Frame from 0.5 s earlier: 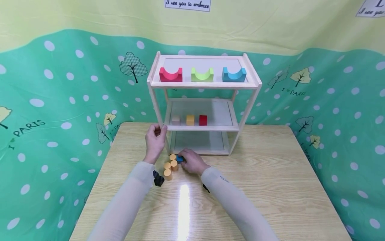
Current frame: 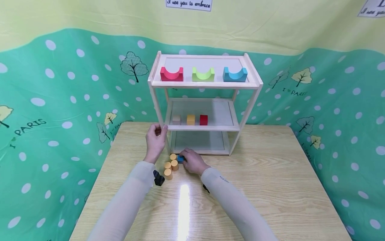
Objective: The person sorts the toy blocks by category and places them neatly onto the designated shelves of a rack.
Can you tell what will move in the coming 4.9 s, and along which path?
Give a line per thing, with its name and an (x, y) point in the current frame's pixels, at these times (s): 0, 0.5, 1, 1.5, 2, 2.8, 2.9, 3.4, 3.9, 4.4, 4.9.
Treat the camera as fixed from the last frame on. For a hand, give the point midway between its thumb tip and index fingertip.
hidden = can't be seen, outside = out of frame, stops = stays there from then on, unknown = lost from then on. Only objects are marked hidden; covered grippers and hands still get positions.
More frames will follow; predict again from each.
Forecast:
blue cube block: (180, 159) (183, 160) (184, 161) (184, 162) (186, 160) (195, 155) (197, 155) (206, 154) (216, 148) (221, 137) (222, 125)
right hand: (178, 159) (180, 161) (181, 161) (180, 162) (182, 160) (192, 157) (193, 157) (202, 155) (213, 148) (219, 137) (220, 126)

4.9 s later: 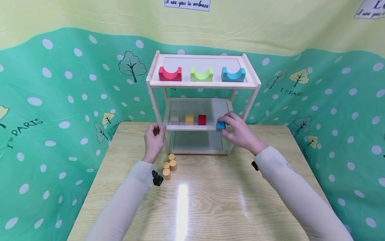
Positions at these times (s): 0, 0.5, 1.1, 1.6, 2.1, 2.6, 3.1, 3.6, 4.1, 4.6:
right hand: (218, 126) (216, 121) (214, 119) (213, 119) (213, 119) (214, 119) (218, 125) (229, 128) (241, 127) (242, 124)

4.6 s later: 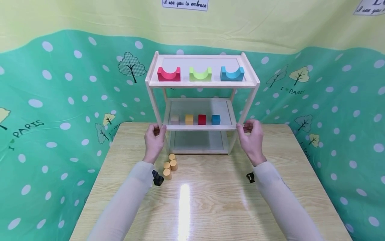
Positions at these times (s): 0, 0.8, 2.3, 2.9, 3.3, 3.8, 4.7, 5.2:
left hand: (160, 127) (160, 127) (158, 131) (159, 150) (161, 161) (163, 171) (164, 174) (164, 174)

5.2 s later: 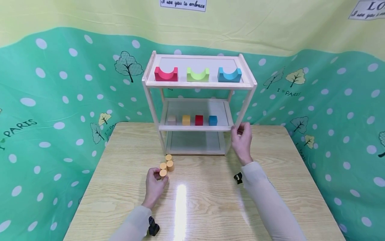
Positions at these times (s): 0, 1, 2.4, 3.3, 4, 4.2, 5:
orange wooden cylinder: (164, 175) (166, 175) (200, 160) (210, 146) (215, 145) stops
left hand: (161, 175) (164, 176) (198, 161) (208, 146) (214, 145) stops

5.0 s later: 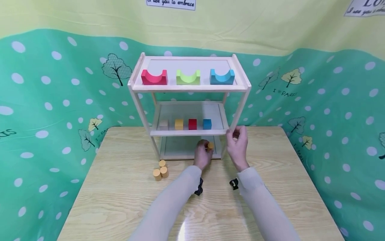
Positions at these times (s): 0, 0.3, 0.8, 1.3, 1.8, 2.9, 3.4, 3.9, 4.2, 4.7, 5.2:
left hand: (209, 147) (209, 147) (207, 147) (204, 148) (201, 155) (179, 165) (164, 167) (156, 172) (155, 173) (154, 176) (154, 177)

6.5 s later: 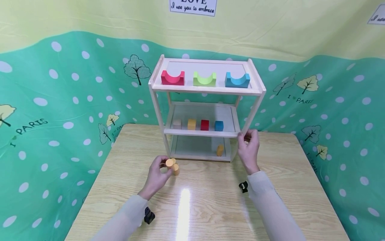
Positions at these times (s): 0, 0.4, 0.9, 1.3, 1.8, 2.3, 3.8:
orange wooden cylinder: (170, 164) (180, 161) (196, 159) (202, 155) (207, 152) (207, 150) (207, 148)
left hand: (169, 166) (179, 163) (195, 161) (202, 157) (206, 153) (206, 150) (204, 149)

